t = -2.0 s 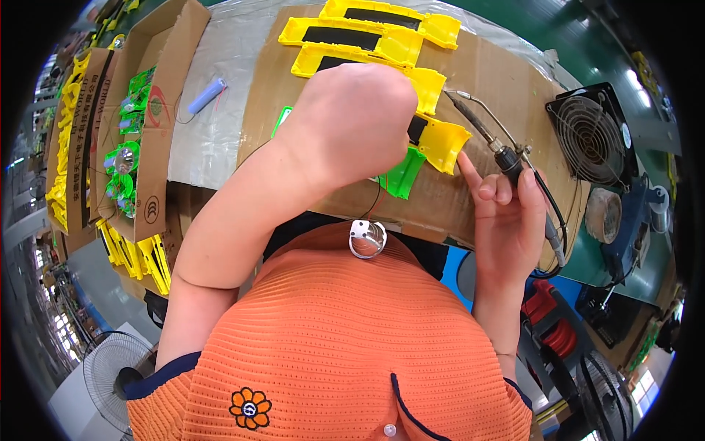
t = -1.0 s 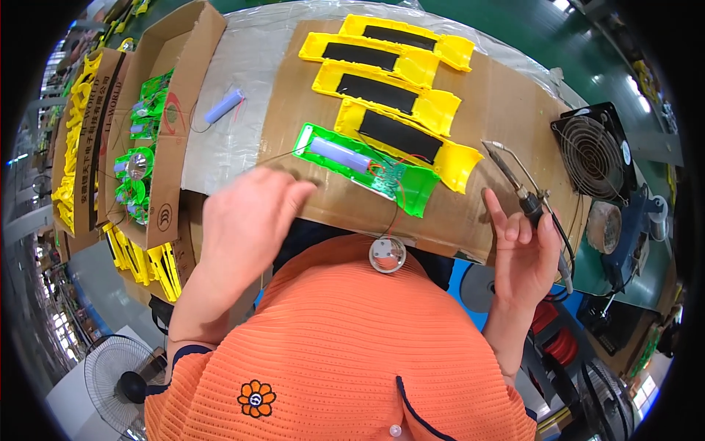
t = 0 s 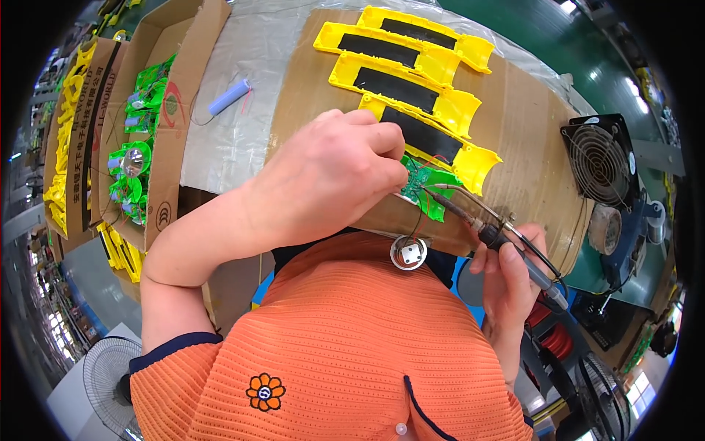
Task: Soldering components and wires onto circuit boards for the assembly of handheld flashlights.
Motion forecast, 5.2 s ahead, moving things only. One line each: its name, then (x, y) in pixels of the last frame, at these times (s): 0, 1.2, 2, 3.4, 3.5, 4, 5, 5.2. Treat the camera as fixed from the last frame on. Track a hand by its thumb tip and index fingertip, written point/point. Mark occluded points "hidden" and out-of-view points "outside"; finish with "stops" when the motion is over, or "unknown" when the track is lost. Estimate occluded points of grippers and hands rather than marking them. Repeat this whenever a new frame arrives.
soldering iron: (491, 236) (486, 237) (477, 236) (541, 215) (540, 214) (551, 220) (527, 199) (530, 207)
green flashlight housing: (416, 180) (416, 180) (416, 180) (416, 180) (416, 180) (445, 91) outside outside
yellow flashlight shell with black panel: (424, 136) (424, 136) (424, 136) (435, 146) (434, 148) (448, 65) outside outside
yellow flashlight shell with black panel: (382, 51) (382, 51) (382, 51) (382, 51) (382, 51) (382, 51) (398, 17) (410, 74)
yellow flashlight shell with black panel: (422, 34) (422, 34) (422, 34) (422, 34) (422, 34) (422, 34) (417, 1) (433, 60)
left hand: (384, 182)/(392, 178) (385, 181)/(387, 175) (386, 174)/(377, 174) (399, 126)/(409, 112) (378, 138)/(398, 122) (393, 63)/(421, 37) (392, 26)/(405, 12) (389, 75)/(407, 59)
right hand: (505, 248)/(510, 236) (500, 245)/(505, 239) (490, 248)/(498, 237) (553, 228)/(548, 229) (551, 229)/(547, 230) (559, 232)/(550, 239) (536, 213)/(536, 217) (534, 220)/(534, 223)

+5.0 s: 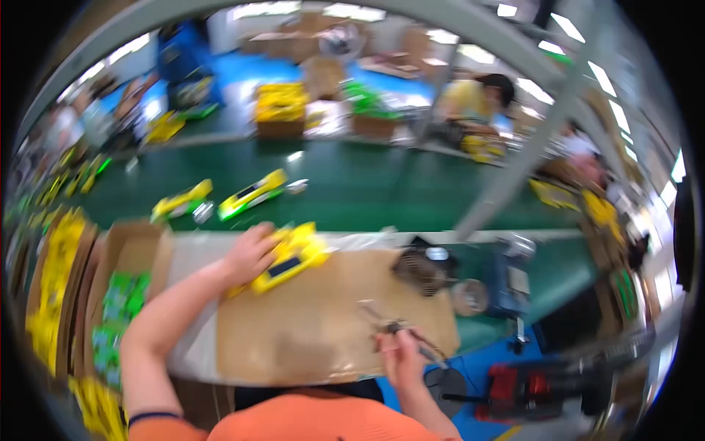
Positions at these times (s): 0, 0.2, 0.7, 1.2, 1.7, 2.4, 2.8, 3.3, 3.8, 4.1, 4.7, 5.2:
soldering iron: (394, 327) (396, 331) (397, 324) (394, 325) (416, 324) (396, 326) (394, 323) (393, 320) (392, 319) (393, 322) (416, 316) (413, 325)
yellow flashlight shell with black panel: (284, 267) (284, 267) (295, 304) (283, 327) (292, 319) stops
yellow flashlight shell with black panel: (281, 247) (293, 287) (268, 292) stops
yellow flashlight shell with black panel: (289, 234) (301, 274) (297, 269) stops
green flashlight housing: hidden hidden hidden hidden hidden (142, 274) (142, 269) (127, 230) (165, 236) (256, 343) (279, 332) (262, 344)
left hand: (279, 255)/(284, 241) (282, 291)/(289, 277) (285, 318)/(286, 297) (284, 340)/(281, 317) (196, 307)/(195, 300) (128, 276)/(136, 268) (130, 271)/(136, 264) (114, 234)/(114, 230) (155, 249)/(158, 235) (231, 343)/(238, 330) (253, 324)/(258, 317) (199, 313)/(203, 303)
right hand: (405, 332)/(408, 333) (403, 337)/(406, 338) (404, 330)/(407, 334) (405, 331)/(409, 331) (428, 327)/(421, 338) (404, 332)/(407, 334) (400, 328)/(402, 332) (399, 326)/(400, 330) (398, 325)/(400, 329) (400, 329)/(402, 332) (425, 321)/(421, 328) (425, 326)/(418, 336)

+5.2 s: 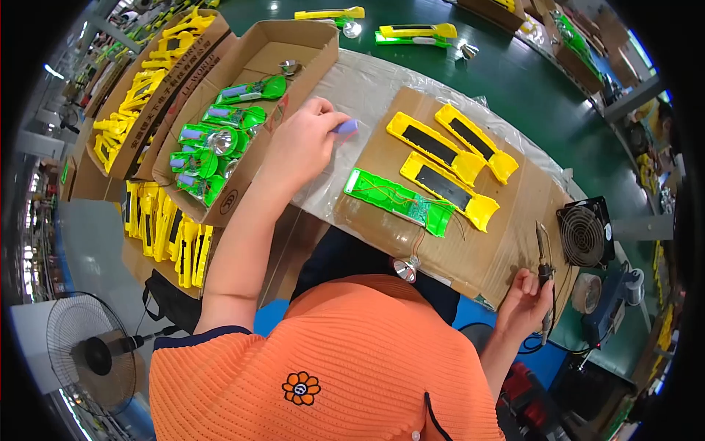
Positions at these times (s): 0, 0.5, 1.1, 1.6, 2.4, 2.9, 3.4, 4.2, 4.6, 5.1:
soldering iron: (545, 272) (549, 276) (529, 256) (531, 261) (486, 263) (463, 235) (453, 228) (457, 229) (504, 240) (529, 259)
green flashlight housing: (397, 200) (423, 204) (407, 201) (394, 190) (407, 191) (407, 191) (407, 191) (407, 191) (407, 191) (430, 204)
lavender cylindrical battery: (343, 128) (409, 190) (395, 197) (380, 180) hidden hidden hidden hidden hidden hidden
left hand: (337, 133)/(347, 123) (381, 193)/(399, 184) (365, 201)/(386, 186) (351, 186)/(371, 170) (392, 198)/(399, 189) (390, 191)/(390, 186) (389, 194)/(388, 191) (390, 193)/(386, 192) (387, 194)/(388, 189) (412, 206)/(426, 200)
right hand: (553, 282)/(542, 287) (553, 283)/(547, 289) (531, 267)/(529, 273) (535, 272)/(532, 278) (501, 269)/(500, 268) (474, 240)/(480, 236) (463, 235)/(470, 233) (466, 235)/(473, 233) (515, 245)/(514, 244) (539, 270)/(541, 266)

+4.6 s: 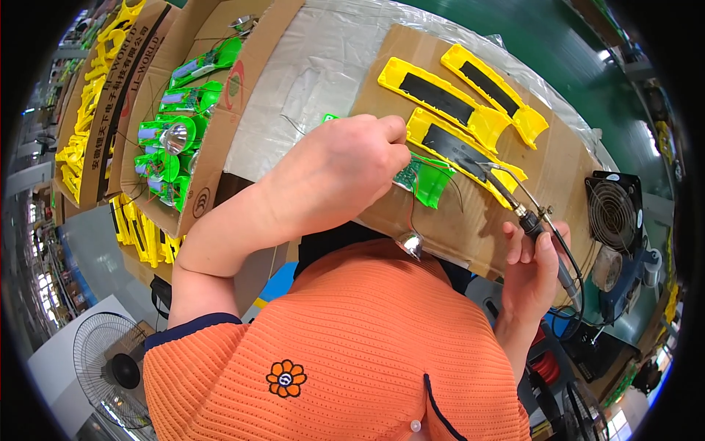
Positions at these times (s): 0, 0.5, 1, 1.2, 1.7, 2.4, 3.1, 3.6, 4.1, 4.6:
soldering iron: (531, 225) (557, 246) (578, 289) (550, 215) (521, 232) (510, 229) (517, 231) (535, 238) (538, 241) (546, 251)
yellow flashlight shell with black panel: (459, 153) (459, 153) (459, 153) (460, 154) (492, 203) stops
green flashlight housing: (412, 174) (443, 191) (433, 199) stops
left hand: (386, 170)/(385, 164) (418, 188)/(436, 180) (440, 152)/(450, 149) (416, 128)/(414, 124) (456, 169)/(460, 169) (456, 172)/(459, 172) (457, 171)/(458, 169) (455, 171)/(456, 169) (421, 182)/(432, 174) (476, 206)/(478, 198)
right hand: (544, 234)/(542, 229) (567, 262)/(568, 254) (583, 300)/(582, 292) (558, 232)/(560, 226) (533, 242)/(537, 239) (519, 239)/(525, 236) (527, 239)/(533, 237) (544, 247)/(546, 244) (548, 252)/(546, 249) (558, 259)/(557, 255)

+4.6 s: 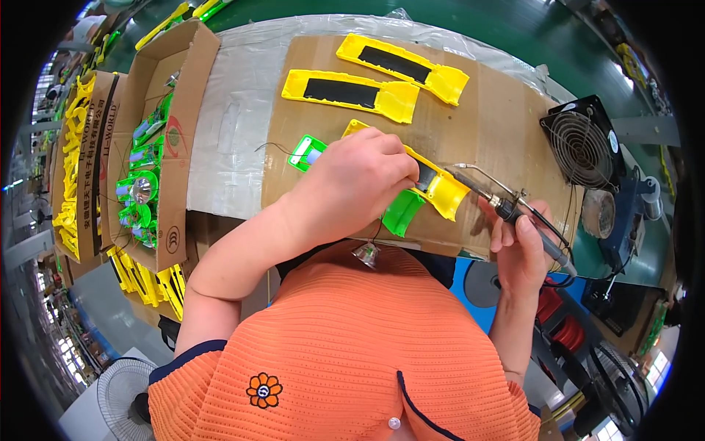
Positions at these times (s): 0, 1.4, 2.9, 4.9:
soldering iron: (508, 211) (483, 202) (508, 188) (473, 228)
yellow flashlight shell with black panel: (419, 174) (427, 178) (415, 151) (391, 143)
left hand: (406, 183)/(406, 175) (405, 174)/(400, 172) (389, 163)/(390, 154) (369, 190)/(374, 185)
right hand: (524, 216)/(523, 212) (494, 207)/(501, 201) (522, 197)/(522, 192) (487, 235)/(491, 228)

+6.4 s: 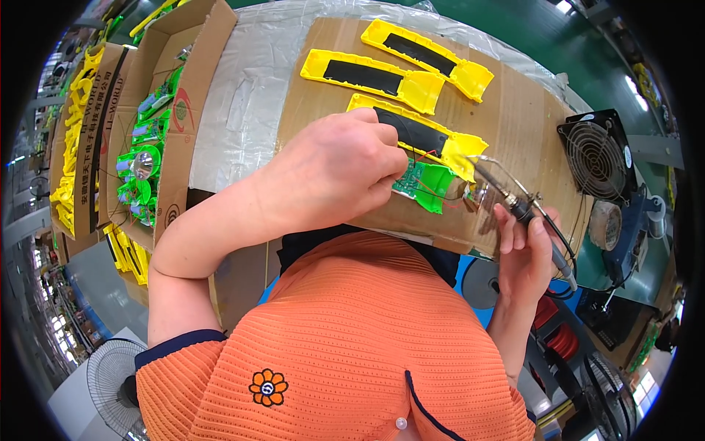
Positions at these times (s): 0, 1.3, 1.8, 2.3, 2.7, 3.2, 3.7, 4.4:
soldering iron: (522, 212) (541, 211) (547, 202) (547, 212) (519, 238) (466, 211) (460, 206) (451, 199)
yellow flashlight shell with black panel: (414, 132) outside outside outside outside hidden hidden hidden
green flashlight housing: (410, 180) outside outside outside outside outside hidden hidden
green flashlight housing: (160, 97) (160, 97) (168, 91) (277, 71) (391, 161) (383, 159) stops
left hand: (384, 177)/(387, 172) outside (157, 113)/(162, 83) (243, 98)/(263, 51) (371, 159)/(392, 119) (366, 167)/(366, 158) (357, 164)/(359, 157) (357, 166)/(362, 158)
right hand: (537, 220)/(534, 215) (552, 222)/(543, 223) (560, 213)/(547, 211) (560, 222)/(548, 230) (535, 249)/(533, 238) (477, 221)/(488, 210) (473, 215)/(485, 207) (460, 208)/(473, 201)

